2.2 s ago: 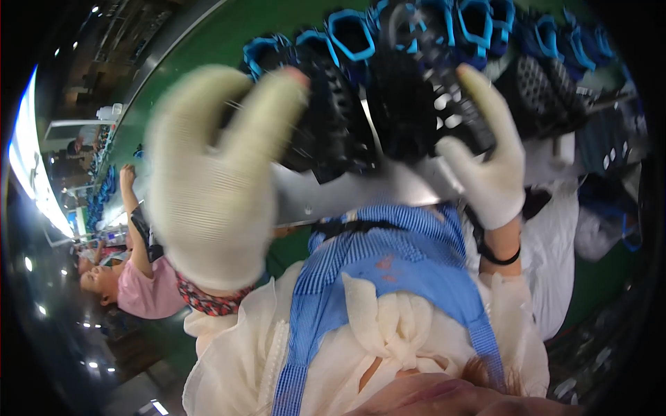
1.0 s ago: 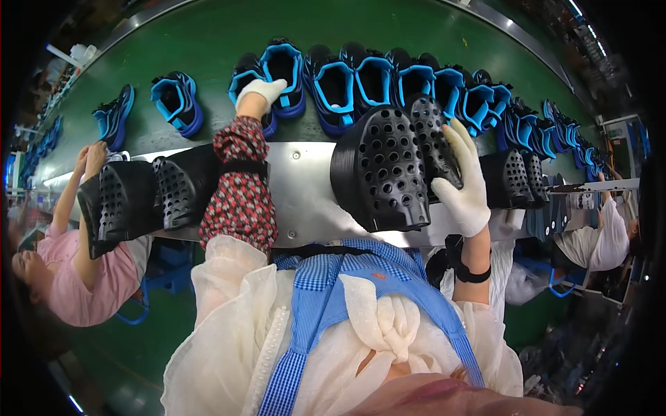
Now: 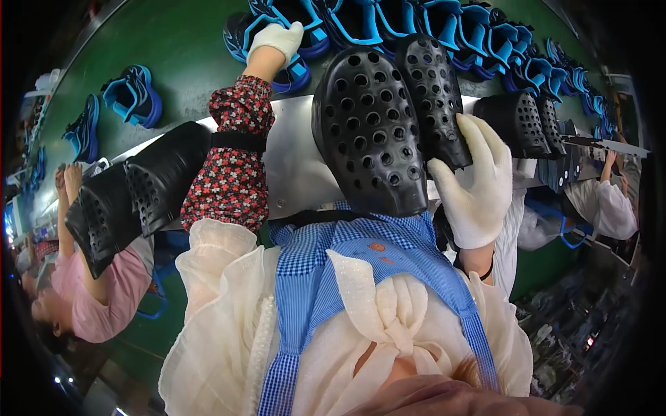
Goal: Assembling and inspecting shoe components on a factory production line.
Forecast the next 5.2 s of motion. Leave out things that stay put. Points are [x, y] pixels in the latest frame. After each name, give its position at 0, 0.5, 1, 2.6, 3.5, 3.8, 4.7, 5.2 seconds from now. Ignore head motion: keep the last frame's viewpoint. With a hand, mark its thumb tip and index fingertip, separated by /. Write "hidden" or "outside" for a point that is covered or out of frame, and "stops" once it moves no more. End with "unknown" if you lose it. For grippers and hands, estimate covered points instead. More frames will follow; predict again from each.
black perforated shoe insert: [433, 99] [433, 77] [428, 89] [403, 109] outside outside outside [339, 2]
black and blue sneaker: [260, 52] [227, 53] [227, 53] [227, 53] [227, 53] [227, 53] [230, 44] [260, 33]
black and blue sneaker: [302, 23] hidden hidden [275, 8] stops
left hand: [299, 25]/[282, 40] [398, 16]/[413, 7] [407, 56]/[412, 41] [319, 50]/[329, 43] outside outside [280, 38]/[273, 38] [331, 41]/[316, 26]
right hand: [433, 162]/[460, 116] [455, 143]/[468, 104] [431, 153]/[450, 113] [435, 170]/[441, 110] [335, 18]/[365, 4] [313, 4]/[342, 12] [424, 14]/[443, 27] [359, 9]/[391, 14]

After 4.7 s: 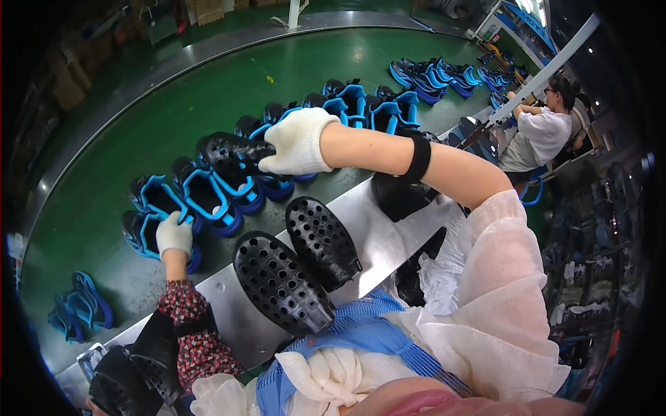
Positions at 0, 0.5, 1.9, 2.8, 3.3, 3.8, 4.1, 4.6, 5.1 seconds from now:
black perforated shoe insert: [235, 154] [209, 187] hidden hidden hidden hidden hidden hidden hidden
black perforated shoe insert: [321, 239] [321, 239] [321, 239] [321, 239] [321, 239] [321, 239] [321, 239] [324, 249] [193, 291]
black and blue sneaker: [154, 237] [169, 227] [168, 233] [151, 223] [129, 258] stops
black and blue sneaker: [164, 201] [164, 201] [164, 201] [164, 201] [146, 214] [162, 228] [161, 233] stops
left hand: [188, 220]/[184, 221] [225, 212]/[208, 201] [219, 240]/[210, 247] [168, 238]/[145, 216] [174, 221]/[163, 204] [192, 232]/[175, 215] [193, 254]/[171, 237] [194, 274]/[171, 256] [152, 309]/[180, 233]
right hand: [269, 164]/[293, 157] [222, 192]/[249, 177] [185, 239]/[183, 238] [367, 212]/[365, 199] [373, 251]/[369, 248] [379, 247]/[373, 237] [362, 264]/[359, 232] [362, 268]/[355, 235] [275, 303]/[190, 271]

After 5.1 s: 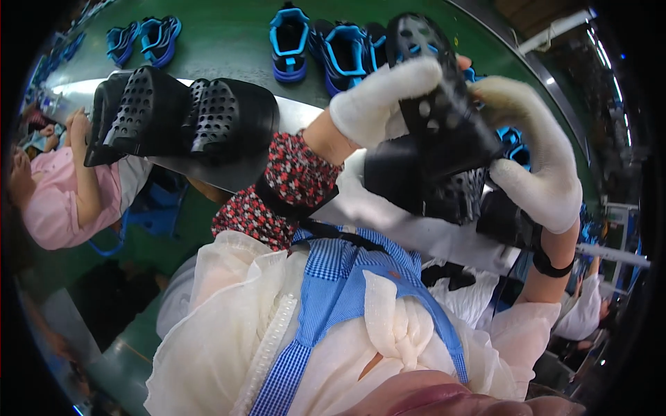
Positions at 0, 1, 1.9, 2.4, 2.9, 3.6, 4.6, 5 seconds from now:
black perforated shoe insert: [439, 96] [350, 56] hidden hidden hidden hidden hidden hidden
black and blue sneaker: [341, 57] [334, 56] [347, 51] [261, 40] stops
black and blue sneaker: hidden hidden hidden [344, 55] [326, 40] [373, 62] [361, 57] [345, 53]
black and blue sneaker: [471, 96] [471, 96] [471, 96] [471, 96] [415, 60] [425, 82] [392, 67] [373, 67]
black and blue sneaker: [491, 113] [491, 113] [491, 113] [491, 113] [424, 68] [456, 100] [425, 87] [425, 87]
black and blue sneaker: hidden hidden hidden hidden [426, 71] [477, 103] [463, 101] [463, 101]
left hand: [430, 61]/[463, 66] [360, 91]/[349, 84] [370, 84]/[362, 82] [357, 59]/[353, 34] [361, 79]/[352, 65] [396, 109]/[410, 87] [355, 91]/[364, 72] [342, 75]/[346, 61]
right hand: [505, 165]/[490, 89] [364, 57]/[385, 68] [354, 56]/[357, 56] [438, 91]/[431, 75] [402, 100]/[401, 82] [469, 132]/[472, 130] [429, 232]/[424, 236] [430, 226]/[428, 232]

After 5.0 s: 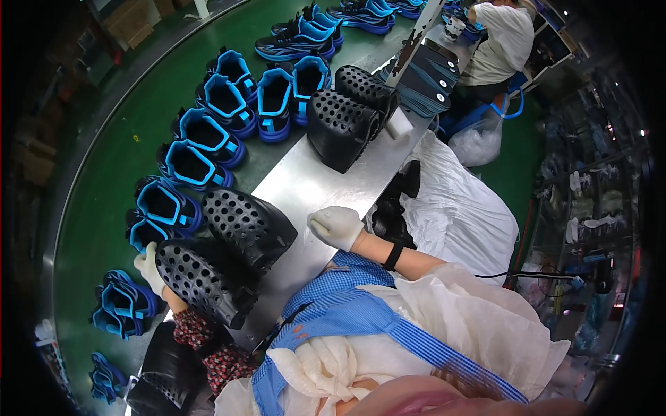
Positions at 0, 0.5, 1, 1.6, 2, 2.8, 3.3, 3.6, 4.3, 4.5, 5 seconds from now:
black perforated shoe insert: [200, 279] [200, 279] [200, 278] [161, 267] [123, 255] [136, 251] [137, 249] hidden hidden hidden hidden
black and blue sneaker: [148, 235] [152, 232] [158, 239] [142, 255] [142, 255] [140, 265] [141, 252] [139, 258] [136, 264] [134, 271] [128, 285]
black and blue sneaker: [169, 205] [161, 203] [121, 300] stops
left hand: [161, 254]/[152, 245] [177, 243]/[169, 233] [172, 249]/[148, 244] [153, 275]/[131, 264] [104, 280]/[101, 265] [152, 272]/[147, 265] [173, 258]/[172, 254] [169, 265]/[171, 260] [166, 274]/[168, 274] [159, 276]/[160, 282] [143, 285]/[127, 285]
right hand: [313, 223]/[320, 225] [314, 222]/[315, 220] [249, 289]/[211, 266] [221, 266]/[156, 258] [141, 247]/[119, 237] [134, 255]/[140, 229] [136, 257]/[141, 237] [144, 272]/[150, 255] [123, 278]/[133, 265] [135, 212]/[138, 185] [202, 251]/[184, 229]

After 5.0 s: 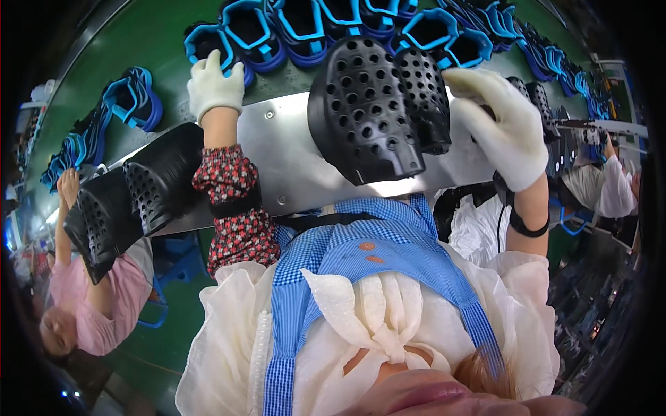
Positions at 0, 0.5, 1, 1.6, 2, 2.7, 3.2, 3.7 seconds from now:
black perforated shoe insert: [423, 94] [412, 97] [392, 76] [372, 30] [267, 17] [256, 30] hidden hidden
black and blue sneaker: [211, 52] [198, 60] stops
black and blue sneaker: [253, 33] [253, 33] [253, 33] hidden hidden [231, 33] [233, 40] [238, 45]
left hand: [238, 62]/[216, 50] [264, 66]/[244, 49] [268, 68]/[257, 53] outside outside [262, 47]/[250, 42] [266, 59]/[263, 60] [262, 64]/[258, 63]
right hand: [457, 108]/[454, 75] [425, 150]/[436, 106] [406, 121]/[410, 74] [421, 82]/outside [292, 36]/[311, 12] [269, 27]/[296, 19] [238, 42]/[237, 39] [223, 50]/[229, 47]

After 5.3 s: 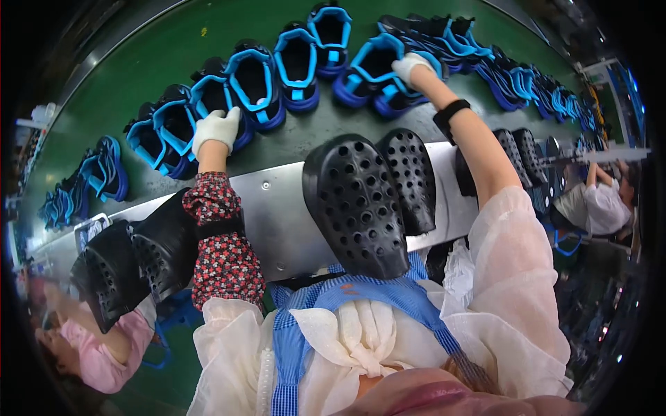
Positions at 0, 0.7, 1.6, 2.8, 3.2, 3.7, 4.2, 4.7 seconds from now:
black perforated shoe insert: [361, 206] [361, 206] [361, 206] [356, 214] [244, 155] [279, 97] [260, 95] hidden
black and blue sneaker: [182, 125] [183, 124] [149, 147] stops
black and blue sneaker: [216, 104] [225, 109] [230, 111] [177, 148] stops
black and blue sneaker: [255, 85] [255, 85] [273, 102] hidden hidden [232, 114] [230, 115] [238, 115]
black and blue sneaker: [366, 71] [403, 72] [368, 81] hidden hidden hidden hidden hidden
black and blue sneaker: [408, 85] [433, 45] [409, 69] hidden hidden hidden hidden hidden
left hand: [239, 106]/[225, 113] [217, 114]/[198, 120] [272, 101]/[259, 109] [203, 85]/[289, 49] [166, 110]/[189, 96] [267, 126]/[261, 116] [295, 122]/[286, 119] [288, 138]/[288, 128]
right hand: [397, 67]/[401, 72] [424, 53]/[428, 48] [395, 101]/[386, 84] [440, 267]/[437, 231] [276, 193]/[288, 130] [290, 100]/[321, 91] [268, 91]/[280, 82] [265, 103]/[269, 98]

